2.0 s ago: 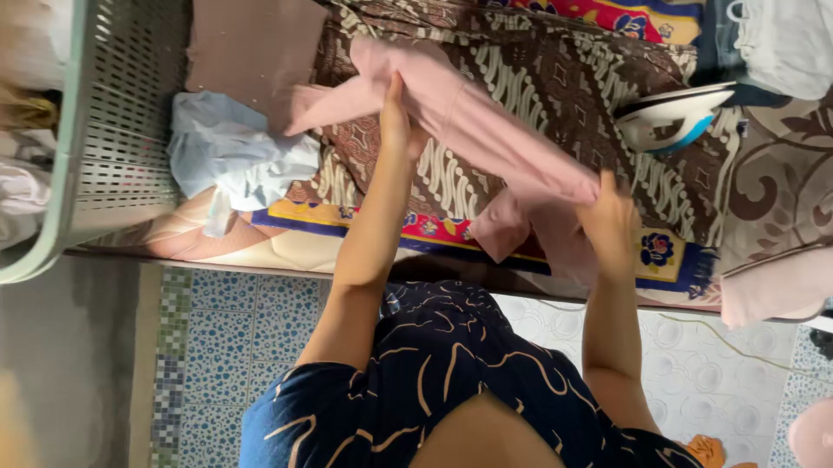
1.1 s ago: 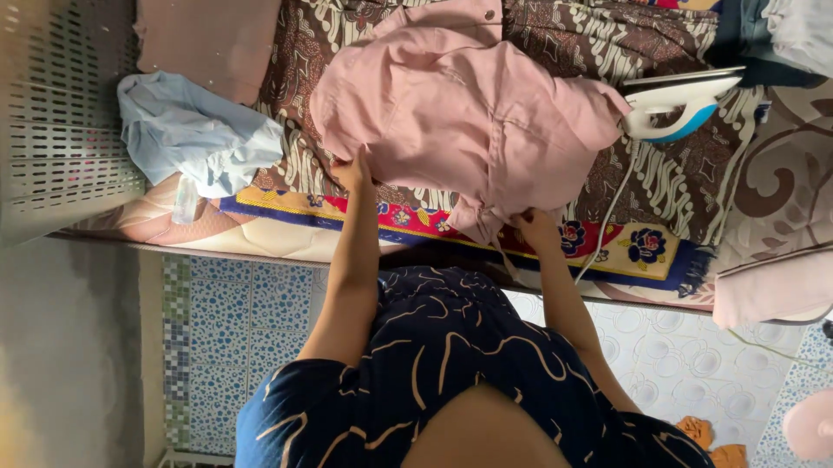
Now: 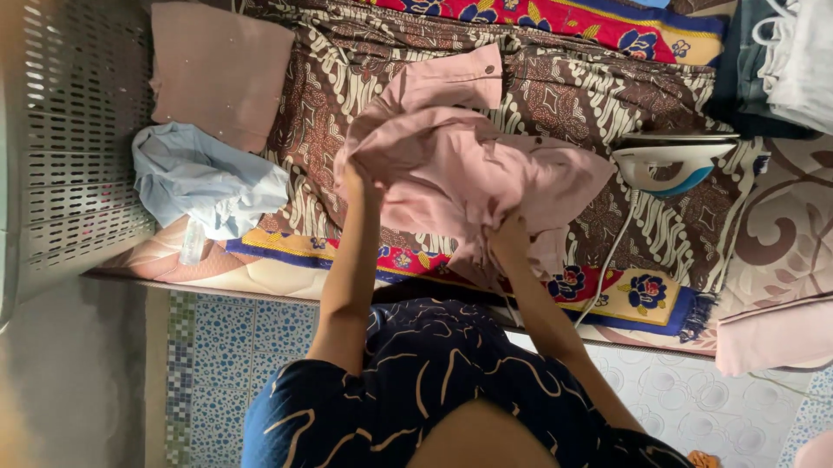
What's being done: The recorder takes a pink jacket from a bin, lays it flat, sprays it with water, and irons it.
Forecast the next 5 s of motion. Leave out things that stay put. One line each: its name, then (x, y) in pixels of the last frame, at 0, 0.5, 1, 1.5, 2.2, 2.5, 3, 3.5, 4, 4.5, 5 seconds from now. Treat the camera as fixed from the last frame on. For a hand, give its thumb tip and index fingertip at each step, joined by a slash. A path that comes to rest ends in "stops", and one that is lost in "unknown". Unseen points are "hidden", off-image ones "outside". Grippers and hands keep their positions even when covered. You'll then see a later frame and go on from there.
pink jacket: (462, 169) (541, 21) (465, 126) (472, 146) (472, 155) (470, 143) (478, 145) (473, 125) (462, 155) (451, 180) (449, 183)
right hand: (487, 216)/(527, 200) (688, 83)/(738, 67) (549, 233)/(568, 229) (609, 235)/(595, 246) (478, 167)/(501, 153) (450, 190)/(456, 175) (410, 88)/(411, 72) (433, 139)/(434, 126) (443, 202)/(443, 193) (470, 212)/(468, 203) (466, 211)/(466, 202)

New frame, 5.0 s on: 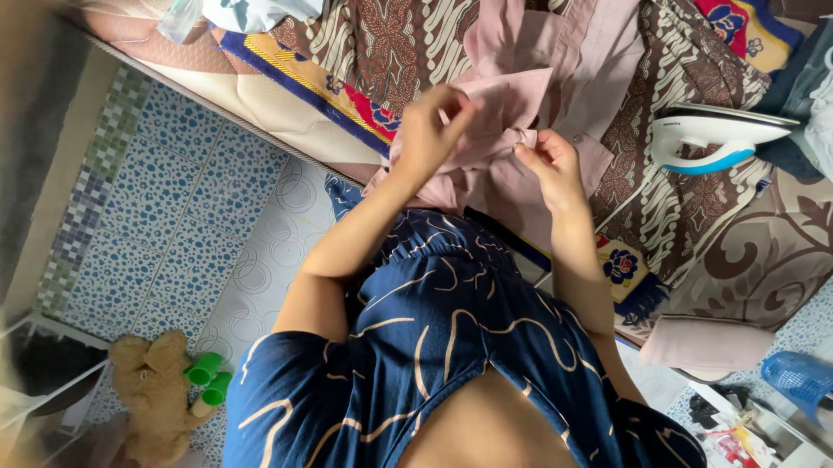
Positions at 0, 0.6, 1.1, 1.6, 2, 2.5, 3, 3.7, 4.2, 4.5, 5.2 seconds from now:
pink jacket: (527, 110) (519, 108) (523, 105) (515, 111) (496, 120) (483, 107) (481, 100) (481, 110) (485, 94) (486, 91) (488, 87)
left hand: (480, 112)/(469, 99) (497, 152)/(497, 144) (490, 143)/(491, 135) (457, 101)/(461, 99) (399, 76)/(403, 74) (338, 79)/(336, 81) (423, 128)/(422, 119) (403, 143)/(401, 126) (433, 123)/(434, 117) (440, 122)/(440, 117) (449, 124)/(444, 127)
right hand: (519, 150)/(522, 142) (507, 157)/(509, 148) (503, 149)/(504, 142) (529, 124)/(531, 99) (565, 100)/(574, 104) (592, 115)/(607, 92) (426, 111)/(415, 103) (414, 99)/(412, 90) (443, 124)/(446, 116) (452, 127)/(448, 117) (456, 121)/(459, 117)

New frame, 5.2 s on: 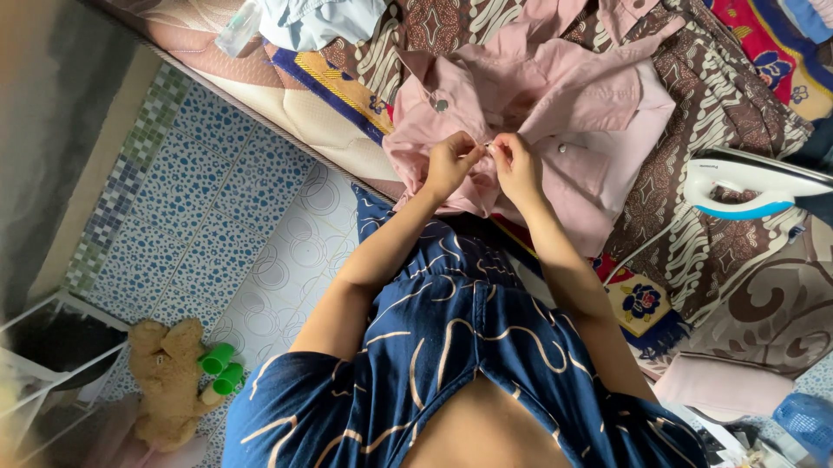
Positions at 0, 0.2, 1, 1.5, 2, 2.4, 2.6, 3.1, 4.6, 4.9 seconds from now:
left hand: (483, 149)/(479, 150) (482, 157)/(484, 147) (483, 142)/(482, 136) (433, 95)/(433, 90) (483, 119)/(469, 120) (478, 112)/(465, 118) (477, 125)/(475, 124) (469, 121)/(449, 117) (507, 151)/(509, 152) (505, 144)/(499, 146)
right hand: (492, 147)/(495, 143) (500, 140)/(501, 139) (495, 139)/(491, 143) (508, 119)/(510, 105) (488, 113)/(489, 105) (502, 106)/(508, 102) (503, 105)/(502, 100) (512, 107)/(512, 106) (525, 141)/(529, 138) (517, 146)/(517, 141)

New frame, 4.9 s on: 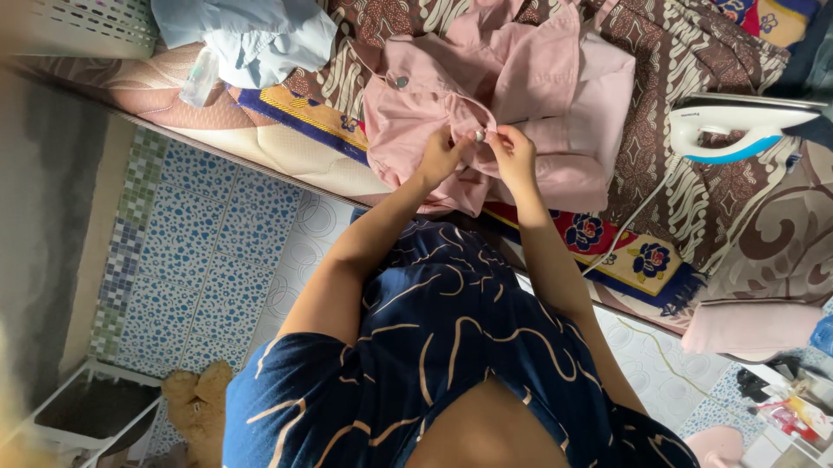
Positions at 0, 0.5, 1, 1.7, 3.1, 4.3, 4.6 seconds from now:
pink jacket: (501, 110) (499, 114) (524, 107) (555, 109) (526, 141) (535, 130) (535, 128)
left hand: (476, 135)/(473, 138) (478, 133)/(463, 136) (500, 117)/(487, 124) (555, 85)/(560, 72) (549, 123)/(527, 96) (548, 152)/(533, 143) (552, 159)/(537, 150)
right hand: (489, 134)/(489, 129) (488, 142)/(486, 134) (502, 123)/(504, 121) (566, 130)/(580, 106) (540, 130)/(540, 128) (553, 162)/(551, 146) (541, 157)/(550, 148)

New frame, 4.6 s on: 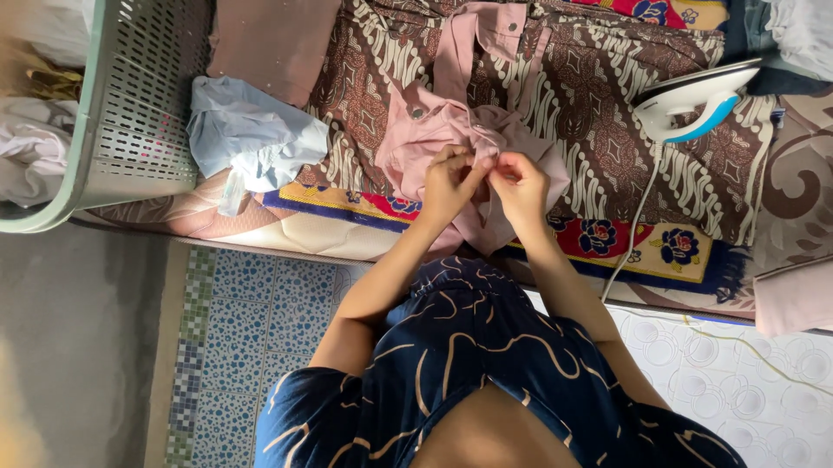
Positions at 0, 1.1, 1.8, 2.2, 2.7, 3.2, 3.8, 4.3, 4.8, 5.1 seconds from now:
pink jacket: (471, 146) (470, 153) (465, 152) (463, 148) (461, 153) (462, 150) (464, 153) (466, 154) (459, 161) (481, 96)
left hand: (490, 165)/(477, 162) (459, 137)/(462, 137) (474, 164)/(477, 165) (465, 163)/(476, 161) (485, 178)/(480, 185) (490, 180)/(482, 177) (491, 180)/(482, 180) (499, 196)/(499, 187) (442, 184)/(445, 181) (386, 43)/(408, 33)
right hand: (489, 167)/(494, 158) (478, 175)/(478, 168) (496, 167)/(492, 159) (521, 168)/(522, 161) (496, 190)/(495, 189) (503, 188)/(498, 186) (490, 189)/(493, 187) (512, 180)/(503, 185) (503, 175)/(528, 164) (612, 108)/(600, 101)

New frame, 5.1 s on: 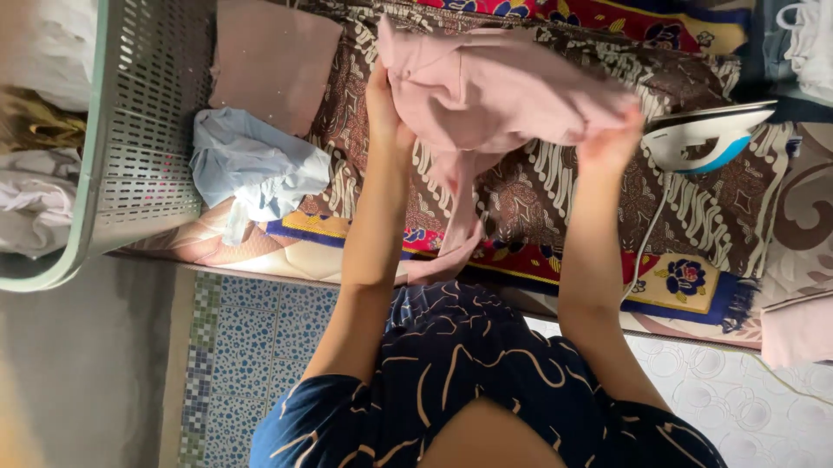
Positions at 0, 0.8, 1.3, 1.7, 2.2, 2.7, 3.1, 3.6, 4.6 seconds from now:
pink jacket: (488, 97) (444, 98) (440, 100) (474, 28) (449, 59) (417, 98) (413, 116) (390, 118) (473, 123)
small clear spray bottle: (237, 221) (237, 221) (237, 221) (237, 221) (237, 221) (237, 221) (237, 221) (237, 221) (407, 207)
left hand: (385, 49)/(407, 38) (474, 175)/(446, 149) (533, 192)/(530, 185) (537, 12)/outside (470, 80)/(440, 69) (423, 123)/(421, 135) (417, 159)/(417, 158) (444, 160)/(446, 161) (410, 243)/(388, 212)
right hand: (630, 102)/(617, 95) (538, 159)/(534, 177) (599, 58)/(608, 51) (719, 136)/(727, 123) (633, 169)/(628, 167) (610, 184)/(612, 193) (608, 243)/(615, 249) (539, 183)/(552, 184) (419, 194)/(418, 192)

